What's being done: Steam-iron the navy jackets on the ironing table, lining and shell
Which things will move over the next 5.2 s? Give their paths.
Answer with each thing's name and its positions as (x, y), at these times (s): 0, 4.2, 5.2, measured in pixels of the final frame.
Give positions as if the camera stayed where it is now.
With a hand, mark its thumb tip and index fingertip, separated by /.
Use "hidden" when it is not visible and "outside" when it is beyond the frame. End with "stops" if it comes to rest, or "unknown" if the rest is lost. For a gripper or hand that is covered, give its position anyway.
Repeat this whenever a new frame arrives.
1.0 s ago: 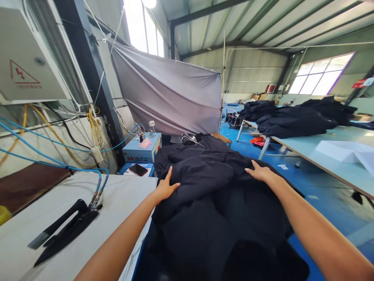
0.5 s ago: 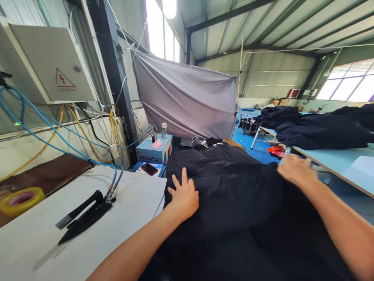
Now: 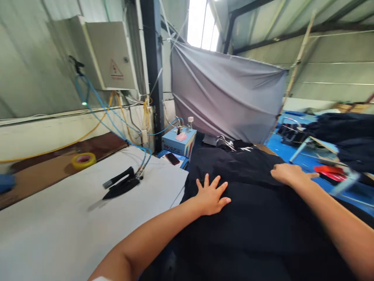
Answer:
right hand: (272, 171)/(272, 173) outside (81, 214)/(78, 219)

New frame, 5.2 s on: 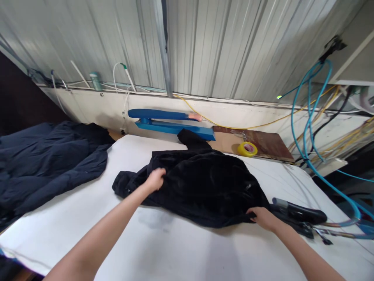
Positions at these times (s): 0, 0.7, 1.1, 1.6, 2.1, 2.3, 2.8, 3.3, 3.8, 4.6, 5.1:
navy jacket with black fleece lining: (202, 186) (200, 183) (203, 193) (208, 163) (197, 197) (196, 188) (199, 195) (200, 197) (205, 200) (211, 202) (213, 207)
black steam iron with blue hoses: (295, 219) (295, 219) (295, 219) (295, 219) (295, 219) (295, 219) (295, 219) (295, 219) (295, 219) (295, 256) (264, 249)
left hand: (160, 178)/(166, 175) (154, 204)/(163, 197) (158, 201)/(169, 196) (152, 158)/(157, 156) (185, 227)/(186, 213) (180, 207)/(179, 195) (222, 241)/(226, 229) (260, 254)/(253, 230) (263, 258)/(258, 234) (210, 242)/(212, 236) (169, 231)/(172, 225)
right hand: (253, 219)/(246, 217) (286, 193)/(276, 184) (252, 241)/(238, 224) (281, 189)/(270, 172) unknown

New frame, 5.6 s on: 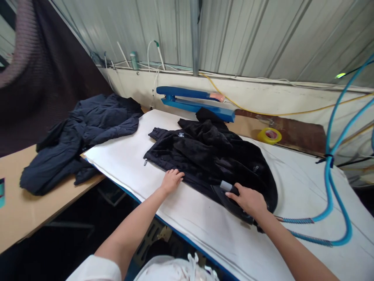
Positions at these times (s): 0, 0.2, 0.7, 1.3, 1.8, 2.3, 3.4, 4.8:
navy jacket with black fleece lining: (212, 162) (209, 162) (194, 151) (191, 147) (187, 145) (183, 145) (186, 143) (188, 149)
black steam iron with blue hoses: (235, 201) (224, 196) (193, 180) (173, 172) (169, 168) (162, 164) (153, 157) (171, 170)
left hand: (182, 179)/(185, 176) (181, 180)/(183, 175) (150, 153)/(152, 150) (157, 143)/(158, 142) (150, 154)/(156, 153) (146, 152)/(149, 152) (130, 134)/(132, 132) (144, 156)/(142, 158)
right hand: (227, 191)/(235, 190) (216, 186)/(224, 185) (183, 171)/(192, 171) (165, 163)/(175, 164) (162, 160)/(171, 161) (154, 157)/(163, 157) (143, 148)/(153, 150) (162, 161)/(171, 162)

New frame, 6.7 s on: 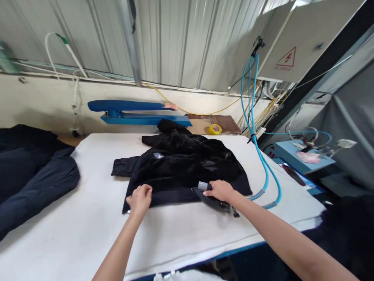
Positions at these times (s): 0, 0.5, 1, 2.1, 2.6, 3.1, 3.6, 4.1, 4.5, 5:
navy jacket with black fleece lining: (187, 165) (197, 168) (204, 169) (182, 160) (190, 155) (196, 151) (196, 163) (199, 164) (200, 163) (207, 165)
black steam iron with blue hoses: (213, 198) (260, 194) (266, 177) hidden (263, 173) (263, 173) (263, 173) (263, 173) (263, 173) (263, 180)
left hand: (149, 190)/(151, 190) (203, 185)/(205, 184) (222, 193)/(222, 184) (174, 157)/(168, 152) unknown
right hand: (204, 193)/(211, 189) (251, 187)/(254, 185) (255, 164)/(257, 164) unknown

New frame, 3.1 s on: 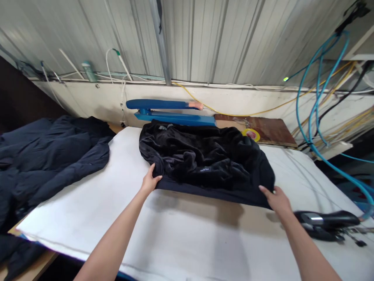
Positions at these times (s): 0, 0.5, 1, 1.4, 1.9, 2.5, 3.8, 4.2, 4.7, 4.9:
navy jacket with black fleece lining: (206, 162) (201, 177) (205, 179) (206, 178) (212, 184) (210, 183) (196, 176) (190, 176) (188, 173) (186, 173)
black steam iron with blue hoses: (324, 225) (324, 225) (324, 225) (324, 225) (318, 238) (281, 254) (213, 224) (188, 214) (177, 208) (172, 206)
left hand: (162, 178)/(154, 166) (178, 198)/(180, 194) (239, 234)/(245, 231) (251, 249)/(255, 226) (251, 248)/(253, 223) (212, 216)/(219, 218) (154, 194)/(159, 179) (152, 199)/(154, 176) (151, 188)/(157, 177) (148, 189)/(157, 179)
right hand: (256, 187)/(261, 190) (266, 218)/(272, 221) (264, 237)/(263, 233) (254, 240)/(261, 225) (318, 239)/(314, 225) (271, 245)/(280, 242) (202, 215)/(213, 210) (180, 205)/(192, 201) (169, 199)/(180, 194) (165, 196)/(175, 191)

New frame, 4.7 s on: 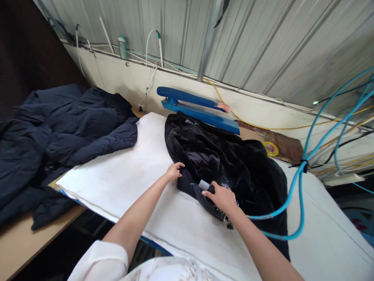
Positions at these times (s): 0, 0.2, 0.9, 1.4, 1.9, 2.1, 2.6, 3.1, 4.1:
navy jacket with black fleece lining: (228, 172) (226, 171) (224, 167) (226, 170) (226, 170) (225, 169) (219, 166) (222, 170) (224, 173)
black steam iron with blue hoses: (210, 201) (205, 198) (196, 188) (185, 184) (203, 195) (208, 201) (194, 191) (221, 210) (288, 254)
left hand: (179, 177)/(184, 168) (177, 177)/(185, 170) (176, 166)/(184, 162) (162, 152)/(168, 148) (164, 166)/(167, 166) (176, 183)/(173, 186) (172, 181)/(170, 183) (176, 176)/(174, 174) (220, 200)/(226, 194)
right hand: (204, 191)/(211, 188) (199, 187)/(206, 185) (192, 179)/(199, 179) (179, 175)/(187, 175) (197, 182)/(204, 184) (202, 190)/(209, 190) (190, 184)/(198, 183) (214, 198)/(221, 199) (276, 242)/(279, 235)

